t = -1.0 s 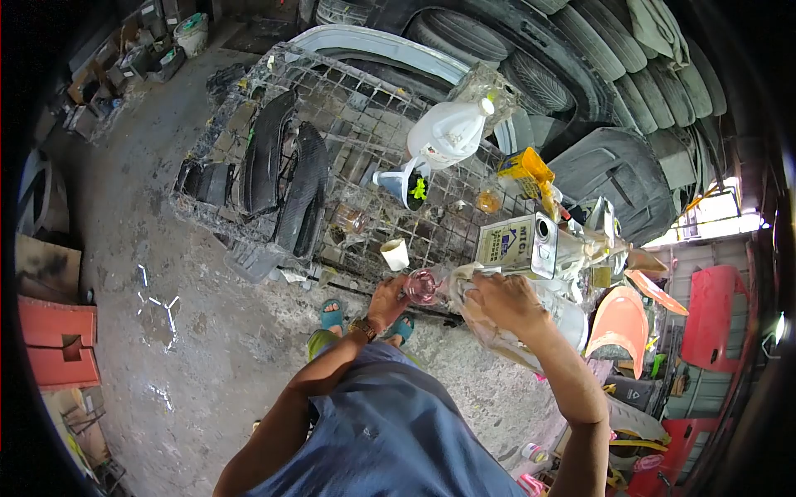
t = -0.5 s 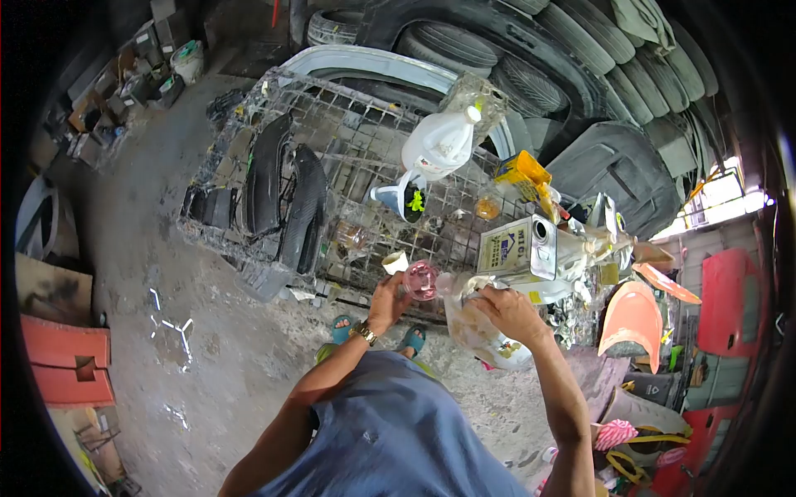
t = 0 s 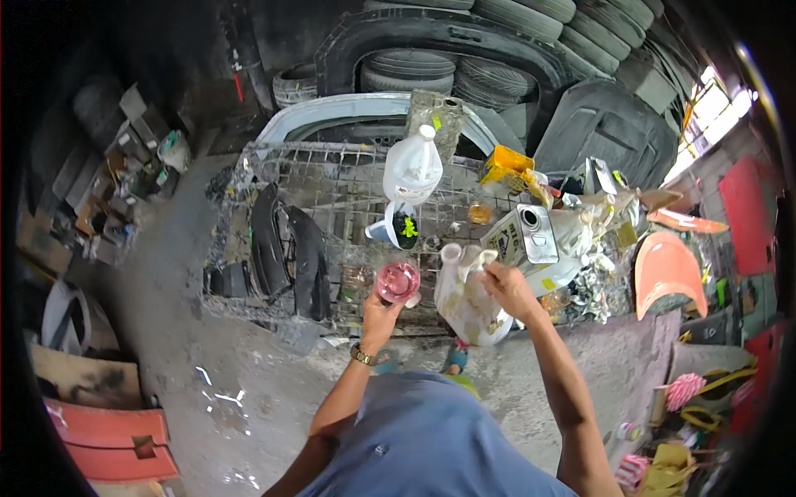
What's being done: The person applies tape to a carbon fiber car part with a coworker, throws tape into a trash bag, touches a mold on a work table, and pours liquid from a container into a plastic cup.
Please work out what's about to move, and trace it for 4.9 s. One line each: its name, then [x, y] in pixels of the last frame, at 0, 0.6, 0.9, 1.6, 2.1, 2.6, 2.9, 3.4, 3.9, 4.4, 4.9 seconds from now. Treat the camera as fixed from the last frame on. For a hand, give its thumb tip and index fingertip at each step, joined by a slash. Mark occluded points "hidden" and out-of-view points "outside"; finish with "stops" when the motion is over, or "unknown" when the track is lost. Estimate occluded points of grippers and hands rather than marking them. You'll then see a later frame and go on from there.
clear plastic cup with pink liquid: [398, 282] [376, 316] [403, 322] [497, 329] [522, 352] [519, 387] [545, 444] [534, 471] [572, 419] [588, 382] [565, 343]
stained translucent plastic jug: [471, 297] [460, 257] stops
left hand: [407, 295]/[395, 276] [389, 329]/[380, 309] [417, 334]/[407, 310] [514, 339]/[500, 319] [544, 354]/[509, 341] [544, 382]/[505, 376] [568, 430]/[549, 429] [559, 449]/[540, 447] [590, 407]/[577, 402] [601, 376]/[589, 372] [580, 343]/[560, 330]
right hand: [481, 277]/[489, 276] [484, 257]/[488, 263] [500, 274]/[504, 264] [588, 289]/[583, 284] [554, 309]/[549, 309] [546, 323]/[540, 321] [545, 357]/[537, 354] [582, 315]/[578, 312] [576, 300]/[571, 292] [590, 319]/[582, 305] [589, 300]/[580, 294]

